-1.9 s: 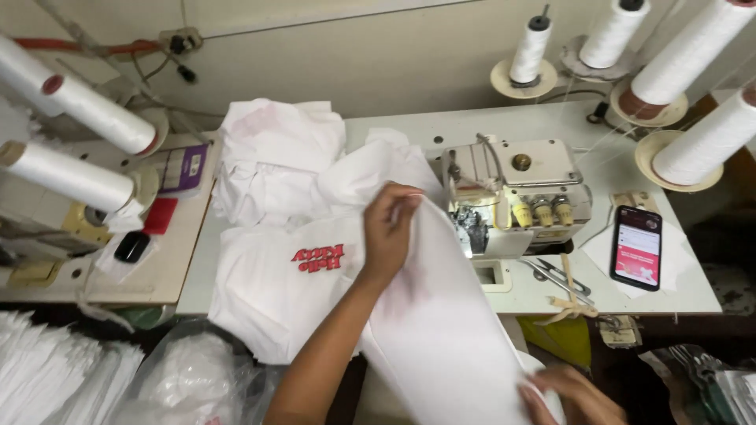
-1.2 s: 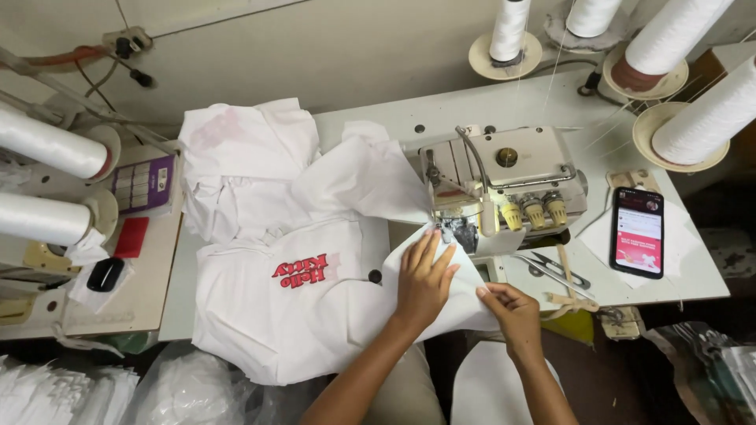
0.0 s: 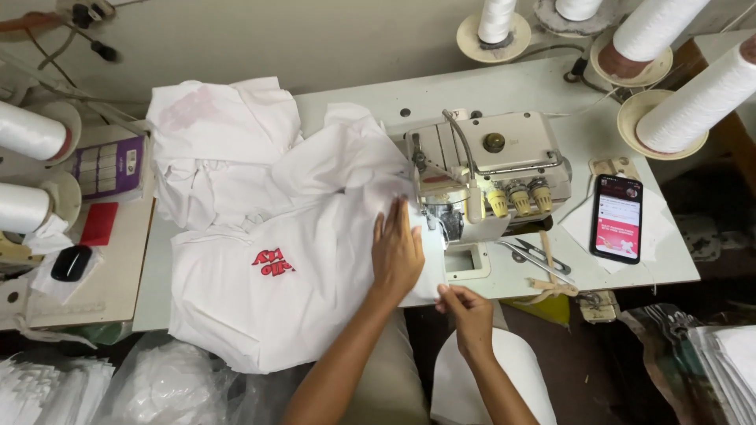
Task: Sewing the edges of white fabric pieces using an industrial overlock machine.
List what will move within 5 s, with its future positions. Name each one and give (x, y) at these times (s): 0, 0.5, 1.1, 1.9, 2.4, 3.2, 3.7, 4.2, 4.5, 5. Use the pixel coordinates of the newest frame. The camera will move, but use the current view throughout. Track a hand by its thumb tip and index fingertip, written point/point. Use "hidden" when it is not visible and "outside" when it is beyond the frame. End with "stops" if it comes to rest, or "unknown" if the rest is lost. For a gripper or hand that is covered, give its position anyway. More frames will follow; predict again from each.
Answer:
white two-layer fabric piece with faint pink print: (366, 242) (359, 193) (358, 185) (354, 161) stops
white fabric panel with Hello Kitty print: (254, 289) (254, 289) (254, 289) (258, 292) (257, 303) (361, 302) (351, 296) stops
plain white fabric panel: (487, 378) (487, 378) (487, 378) (487, 378) (487, 378) (487, 378) (487, 378) (504, 388) (504, 386) (527, 395)
left hand: (418, 228)/(404, 199) (389, 171)/(369, 147) (347, 223)/(354, 241) (319, 219)/(320, 210) (253, 220)/(258, 224) (415, 211)/(410, 198) (444, 411)/(445, 405) (439, 395)/(448, 398) (439, 403)/(448, 394) (448, 328)/(450, 326)
right hand: (441, 286)/(439, 287) (435, 244)/(438, 268) (505, 329)/(507, 355) (365, 313)/(380, 329) (307, 317)/(328, 324) (443, 317)/(440, 321) (513, 363)/(507, 358) (490, 407)/(485, 403) (486, 411)/(482, 400) (574, 385)/(566, 370)

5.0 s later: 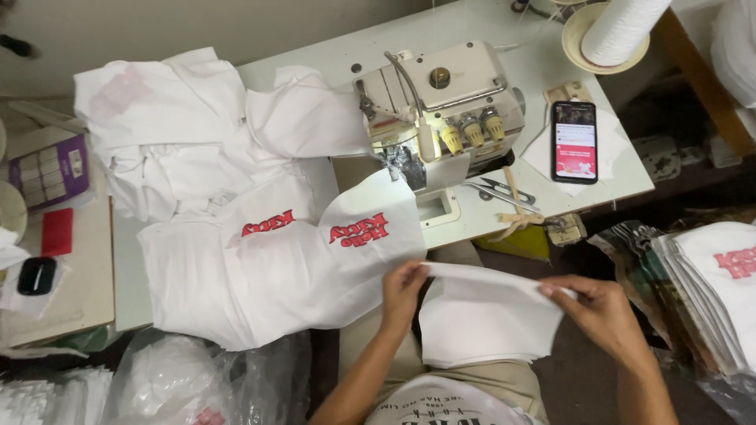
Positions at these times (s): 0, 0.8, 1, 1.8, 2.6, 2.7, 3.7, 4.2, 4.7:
white fabric panel with Hello Kitty print: (328, 260) (362, 253) (361, 259) (361, 317) (341, 290) (369, 266) (371, 230) (349, 225) (323, 199)
plain white fabric panel: (487, 301) (366, 271) (363, 267) (353, 339) (329, 304) (369, 272) (376, 230) (353, 226) (327, 201)
left hand: (425, 270)/(427, 268) (395, 183)/(380, 177) (393, 187)/(379, 185) (242, 268)/(248, 269) (206, 241)/(218, 239) (317, 159)/(321, 156) (370, 172)/(369, 156) (308, 219)/(294, 201) (379, 172)/(363, 145)
right hand: (544, 299)/(536, 288) (417, 259)/(417, 254) (410, 246)/(412, 245) (459, 304)/(454, 298) (463, 323)/(470, 325) (450, 297)/(461, 285) (417, 236)/(420, 231) (402, 220)/(405, 219) (407, 223)/(408, 226)

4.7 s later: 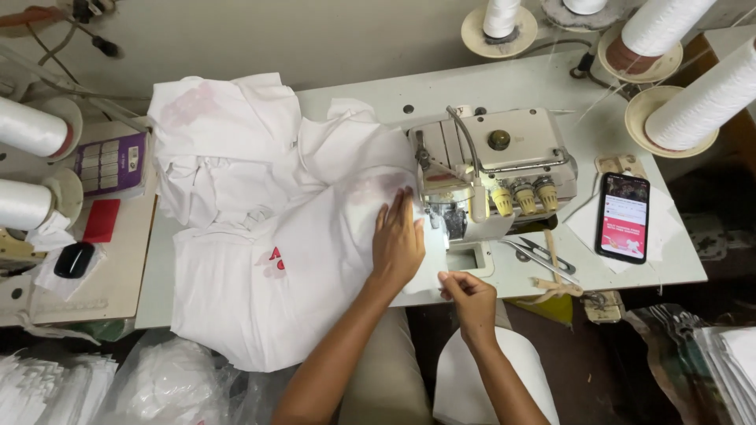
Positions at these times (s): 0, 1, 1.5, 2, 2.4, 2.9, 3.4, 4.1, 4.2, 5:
white fabric panel with Hello Kitty print: (360, 236) (342, 206) (357, 155) stops
plain white fabric panel: (364, 238) (345, 205) (361, 158) stops
white fabric panel with Hello Kitty print: (248, 289) (248, 289) (248, 289) (261, 292) (286, 304) (373, 296) (359, 297) stops
plain white fabric panel: (487, 378) (487, 378) (487, 378) (487, 378) (487, 378) (487, 378) (487, 378) (497, 384) (498, 383) (510, 389)
left hand: (422, 220)/(409, 190) (351, 216)/(363, 244) (332, 217)/(338, 197) (313, 233)/(322, 238) (293, 206)/(294, 210) (420, 210)/(415, 194) (450, 387)/(443, 381) (440, 396)/(447, 405) (440, 396)/(440, 403) (431, 327)/(438, 327)
right hand: (440, 274)/(440, 277) (494, 314)/(501, 341) (448, 320)/(462, 347) (402, 321)/(411, 325) (330, 324)/(329, 313) (444, 316)/(441, 318) (496, 353)/(494, 345) (502, 401)/(498, 395) (499, 404)/(495, 397) (546, 390)/(538, 382)

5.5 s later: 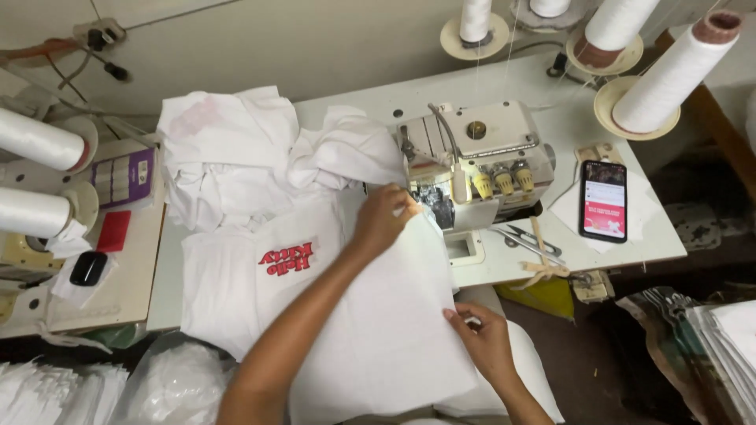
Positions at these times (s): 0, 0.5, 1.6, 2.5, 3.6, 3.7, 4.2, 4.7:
white fabric panel with Hello Kitty print: (373, 288) (389, 288) (397, 306) (372, 280) (368, 252) (351, 252) (356, 218) (360, 203)
plain white fabric panel: (384, 325) (394, 289) (389, 313) (374, 278) (371, 253) (355, 252) (357, 218) (364, 204)
left hand: (418, 207)/(409, 214) (407, 228)/(399, 229) (338, 208)/(342, 208) (425, 242)/(424, 225) (328, 245)/(315, 220) (371, 239)/(361, 211) (403, 193)/(391, 167) (359, 180)/(338, 168)
right hand: (447, 313)/(445, 311) (439, 291)/(437, 292) (453, 333)/(465, 318) (442, 271)/(441, 265) (427, 274)/(430, 273) (429, 284)/(431, 283) (427, 243)/(429, 249) (439, 248)/(447, 270)

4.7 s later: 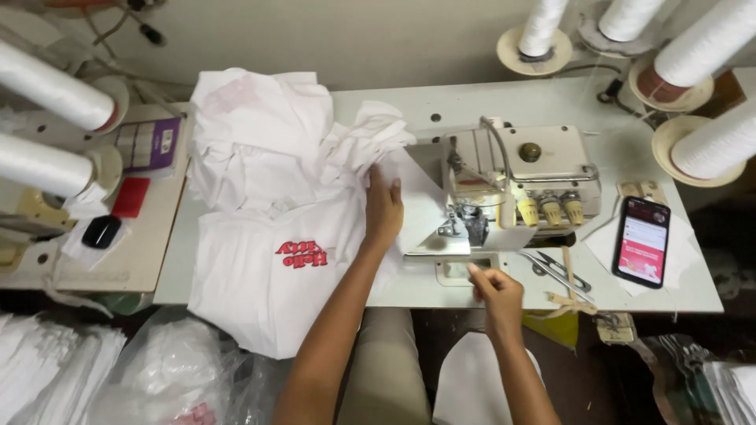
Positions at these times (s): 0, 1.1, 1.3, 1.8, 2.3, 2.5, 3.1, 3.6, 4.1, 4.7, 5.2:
white fabric panel with Hello Kitty print: (390, 207) (387, 162) stops
plain white fabric panel: (395, 209) (391, 164) stops
white fabric panel with Hello Kitty print: (278, 281) (276, 283) (279, 283) (331, 302) (379, 298) (377, 291) (377, 291) (377, 291) (377, 291) (387, 300) (424, 359)
plain white fabric panel: (484, 384) (484, 384) (484, 384) (484, 384) (484, 384) (484, 384) (500, 393) (526, 384) (419, 369) (400, 313) outside
left hand: (396, 185)/(375, 168) (349, 239)/(346, 238) (324, 242)/(326, 241) (397, 244)/(399, 244) (444, 250)/(434, 215) (450, 347)/(448, 344) (448, 409)/(449, 405) (462, 331)/(466, 329) (443, 235)/(437, 230) (437, 238)/(431, 235) (347, 291)/(349, 289)
right hand: (471, 269)/(477, 293) (417, 318)/(426, 335) (342, 307)/(353, 278) (388, 333)/(386, 330) (462, 339)/(476, 352) (495, 362)/(493, 356) (496, 420)/(495, 411) (578, 401)/(571, 388) (460, 376)/(457, 375) (448, 317)/(448, 312) (521, 394)/(520, 391)

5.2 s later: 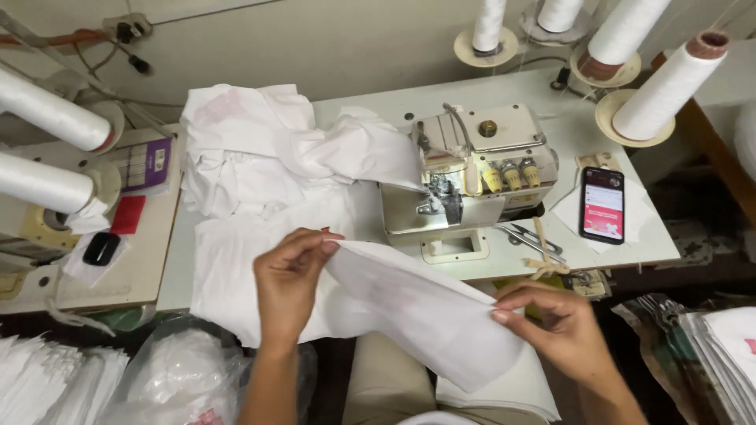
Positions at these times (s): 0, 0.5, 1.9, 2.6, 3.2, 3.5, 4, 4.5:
white fabric panel with Hello Kitty print: (413, 309) (397, 299) (401, 254) (378, 226) (362, 207) (353, 203) (360, 152) (363, 159)
plain white fabric panel: (418, 312) (389, 296) (407, 249) (382, 224) (365, 207) (356, 203) (363, 153) (367, 161)
left hand: (339, 242)/(340, 240) (312, 218)/(318, 221) (403, 219)/(380, 200) (424, 203)/(410, 177) (382, 164)/(362, 152) (374, 238)/(393, 254) (334, 172)/(334, 162) (338, 231)/(341, 231)
right hand: (496, 317)/(495, 315) (473, 339)/(486, 324) (435, 243)/(437, 242) (443, 260)/(441, 263) (448, 237)/(449, 254) (497, 289)/(497, 302) (466, 327)/(473, 308) (427, 326)/(430, 315)

